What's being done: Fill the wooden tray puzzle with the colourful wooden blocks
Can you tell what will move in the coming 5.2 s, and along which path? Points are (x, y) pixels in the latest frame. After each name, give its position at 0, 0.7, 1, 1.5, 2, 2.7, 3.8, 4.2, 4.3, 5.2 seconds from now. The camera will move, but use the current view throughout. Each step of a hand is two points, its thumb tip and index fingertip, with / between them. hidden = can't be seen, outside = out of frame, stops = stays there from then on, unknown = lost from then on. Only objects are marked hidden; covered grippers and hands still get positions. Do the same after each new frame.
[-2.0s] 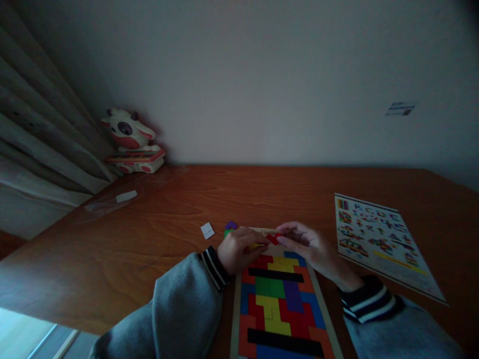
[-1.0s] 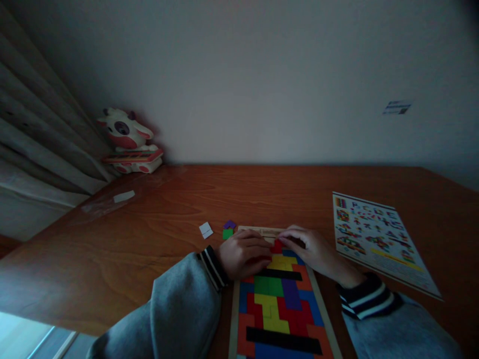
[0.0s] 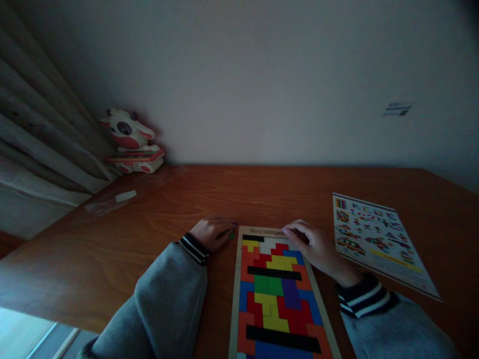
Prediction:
purple wooden block: (229, 223) (227, 221) (259, 239) (270, 245) stops
green square block: (231, 234) (231, 234) (231, 234) (231, 234) (229, 236) (230, 235) (295, 244) stops
small white block: (205, 227) (205, 227) (205, 227) (205, 227) (205, 227) (205, 227) (205, 227) (206, 229) (212, 229) (220, 224)
left hand: (229, 230)/(236, 227) (228, 222)/(231, 217) (259, 246)/(261, 235) (271, 259)/(273, 250) (243, 241)/(248, 229) (225, 239)/(228, 230) (216, 233)/(220, 221) (209, 239)/(211, 225) (210, 236)/(213, 227) (212, 231)/(217, 229)
right hand: (286, 232)/(282, 235) (286, 232)/(282, 235) (286, 232)/(282, 235) (286, 233)/(282, 237) (286, 234)/(283, 237) (294, 225)/(288, 226) (293, 240)/(293, 242) (292, 241)/(290, 234) (291, 240)/(290, 234) (294, 233)/(291, 231)

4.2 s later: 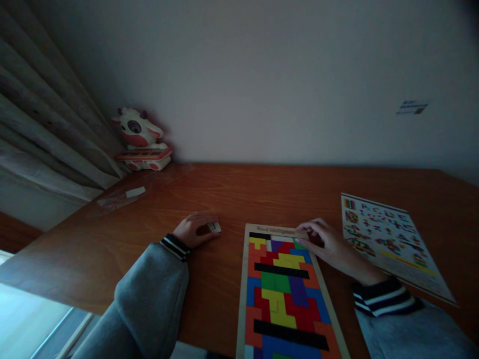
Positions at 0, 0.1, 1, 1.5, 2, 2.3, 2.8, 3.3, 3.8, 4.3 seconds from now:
small white block: (213, 225) (220, 225) (227, 221) (226, 222) (226, 222) (226, 222) (230, 222) (248, 220) (269, 230) (268, 228)
small white block: (216, 230) (216, 229) (216, 228) (217, 228) (219, 227) (222, 229) (227, 225) (246, 222) (268, 232) (267, 229)
left hand: (216, 235)/(218, 221) (217, 233)/(220, 223) (220, 228)/(224, 226) (209, 231)/(213, 225) (219, 231)/(222, 227) (221, 230)/(223, 221) (229, 224)/(232, 218) (245, 226)/(247, 224) (264, 237)/(267, 237) (266, 234)/(262, 232)
right hand: (299, 239)/(297, 233) (299, 239)/(297, 233) (302, 231)/(298, 230) (302, 232)/(299, 227) (303, 232)/(300, 224) (303, 232)/(301, 224) (302, 232)/(300, 224) (291, 220)/(288, 215) (274, 231)/(269, 229) (271, 234)/(268, 226)

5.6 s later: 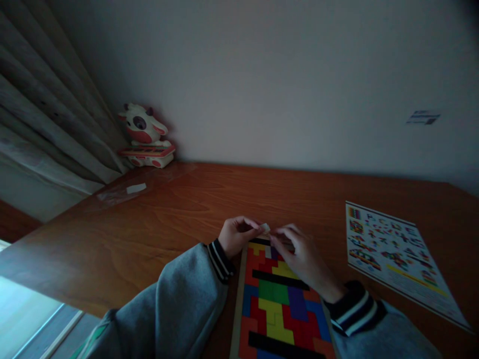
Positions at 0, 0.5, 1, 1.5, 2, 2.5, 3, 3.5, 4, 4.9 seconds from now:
wooden puzzle tray: (282, 301) (282, 301) (282, 301) (282, 301) (282, 301) (282, 301) (282, 301) (282, 301) (277, 265) (274, 243)
small white block: (265, 228) (272, 235) (272, 237) (276, 239) (273, 238) (273, 239) (283, 246) (283, 246) hidden hidden
small white block: (263, 230) (270, 237) (269, 238) (272, 240) hidden hidden hidden (275, 244) hidden hidden
left hand: (264, 231)/(257, 231) (270, 238)/(265, 235) (270, 240)/(266, 236) (270, 241)/(266, 239) (273, 240)/(268, 239) (265, 237)/(271, 233) (264, 236)/(274, 236) (243, 291)/(251, 266) (242, 266)/(243, 243) (237, 255)/(240, 241)
right hand: (273, 239)/(271, 235) (280, 238)/(275, 236) (281, 239)/(278, 241) (287, 241)/(283, 239) (277, 241)/(271, 237) (277, 241)/(276, 243) (277, 234)/(275, 229) (315, 296)/(299, 274) (307, 266)/(297, 249) (312, 252)/(304, 242)

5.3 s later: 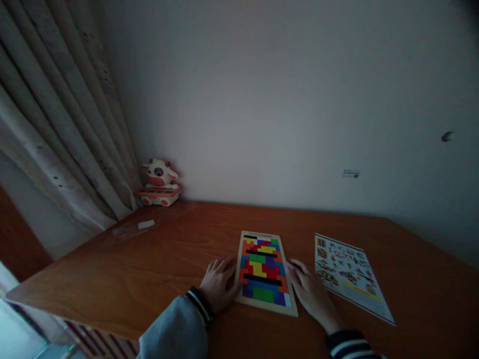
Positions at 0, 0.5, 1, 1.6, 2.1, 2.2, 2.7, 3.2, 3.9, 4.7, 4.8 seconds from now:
wooden puzzle tray: (264, 269) (264, 269) (264, 269) (264, 267) (265, 263) (265, 261) (269, 256) (224, 258) (226, 257) (277, 218) (273, 228)
green square block: (275, 242) (275, 242) (275, 242) (266, 221) (268, 221) (267, 219) (267, 218) hidden hidden (219, 226) (219, 226)
black bar block: (253, 278) (253, 278) (253, 278) (254, 267) (254, 267) (254, 266) (256, 266) hidden hidden (231, 272) (231, 272)
black bar block: (250, 237) (250, 237) (250, 237) (248, 219) (249, 222) (248, 222) (250, 227) hidden hidden (241, 230) (241, 230)
black bar block: (269, 255) (269, 255) (269, 255) (263, 230) (263, 227) (262, 225) (257, 226) hidden hidden hidden hidden
left hand: (241, 279)/(241, 267) (237, 253)/(237, 257) (243, 269)/(244, 247) (241, 289)/(242, 244) (241, 288)/(243, 244) (241, 287)/(243, 244) (244, 289)/(245, 249) (184, 232)/(187, 233) (208, 245)/(211, 243) (231, 248)/(234, 244) (232, 252)/(235, 246)
right hand: (289, 269)/(285, 264) (284, 253)/(285, 262) (281, 250)/(282, 259) (283, 246)/(279, 254) (286, 245)/(281, 246) (286, 242)/(278, 247) (276, 276)/(275, 265) (205, 288)/(213, 265) (234, 258)/(245, 248) (274, 244)/(277, 219) (266, 253)/(268, 228)

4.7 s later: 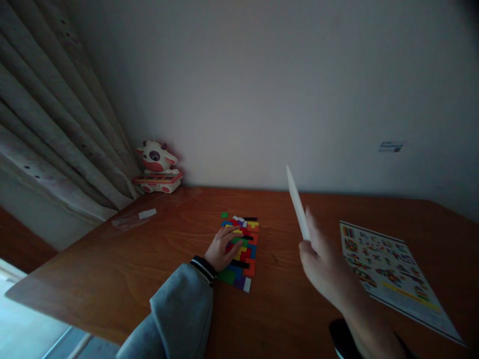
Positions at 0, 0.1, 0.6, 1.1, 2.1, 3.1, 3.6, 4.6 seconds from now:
wooden puzzle tray: (299, 207) (292, 219) (299, 262) (293, 260) stops
left hand: (241, 242)/(244, 237) (242, 246)/(246, 239) (244, 256)/(248, 238) (247, 253)/(246, 237) (239, 244)/(245, 239) (236, 242)/(243, 239) (237, 241)/(239, 238) (248, 262)/(252, 252)
right hand: (296, 242)/(299, 209) (285, 250)/(286, 219) (267, 254)/(267, 244) (264, 256)/(265, 242) (258, 279)/(250, 269) (249, 272)/(245, 262) (255, 262)/(250, 254) (255, 267)/(251, 252)

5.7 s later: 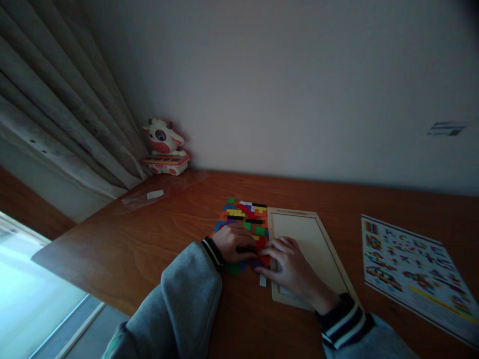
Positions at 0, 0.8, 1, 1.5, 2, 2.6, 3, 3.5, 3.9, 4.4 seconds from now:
black bar block: (248, 250) (248, 245) (249, 245) (250, 243) (259, 242) (284, 222) (288, 237) (284, 236) stops
black bar block: (259, 204) (259, 204) (259, 204) (259, 204) (259, 204) (259, 204) (259, 204) (255, 204) (256, 203) (252, 215)
left hand: (257, 258)/(259, 249) (253, 248)/(257, 246) (255, 248)/(258, 245) (256, 248)/(259, 245) (256, 241)/(261, 239) (240, 223)/(242, 218) (237, 223)/(241, 222) (236, 225)/(241, 223) (234, 226)/(238, 220) (233, 222)/(237, 217)
right hand: (259, 269)/(260, 257) (263, 265)/(255, 257) (266, 256)/(259, 249) (266, 254)/(260, 246) (265, 255)/(258, 250) (281, 237)/(286, 223) (282, 236)/(284, 231) (258, 206)/(254, 203) (259, 207)/(259, 203) (253, 219)/(251, 219)

